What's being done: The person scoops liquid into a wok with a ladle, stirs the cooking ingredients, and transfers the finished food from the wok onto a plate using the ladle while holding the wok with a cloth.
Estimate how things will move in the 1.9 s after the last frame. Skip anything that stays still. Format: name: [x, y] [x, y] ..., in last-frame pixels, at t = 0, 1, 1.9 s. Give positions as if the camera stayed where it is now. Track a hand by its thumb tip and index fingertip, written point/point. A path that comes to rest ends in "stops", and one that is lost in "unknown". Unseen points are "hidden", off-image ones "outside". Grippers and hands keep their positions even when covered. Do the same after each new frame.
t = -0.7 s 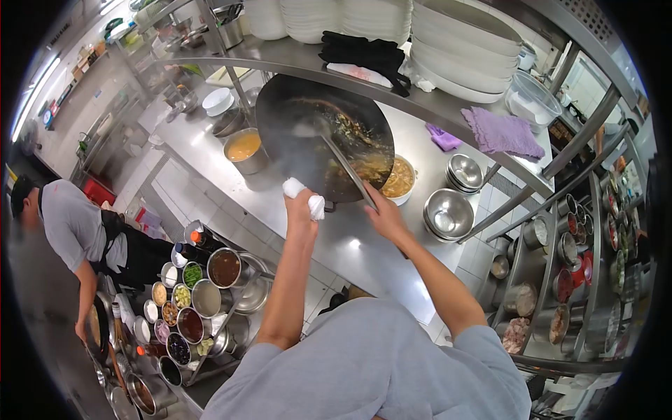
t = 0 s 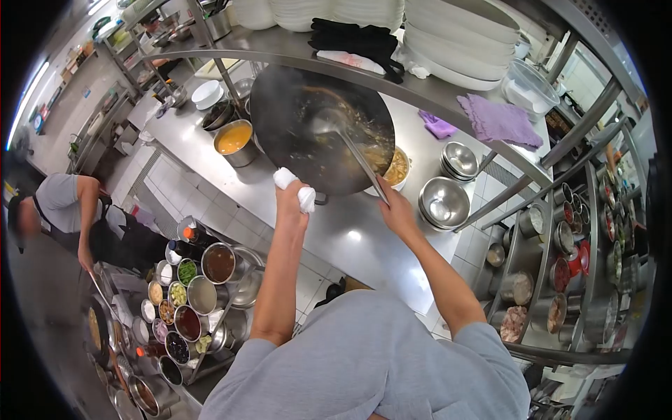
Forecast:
long-handled metal ladle: [354, 150] [416, 175] [371, 150]
folded white cloth: [294, 187] [288, 180] [280, 193]
left hand: [304, 185]/[292, 175] [296, 175]/[284, 166] [290, 190]/[280, 182]
right hand: [381, 201]/[382, 175] [446, 230]/[443, 207] [400, 196]/[396, 173]

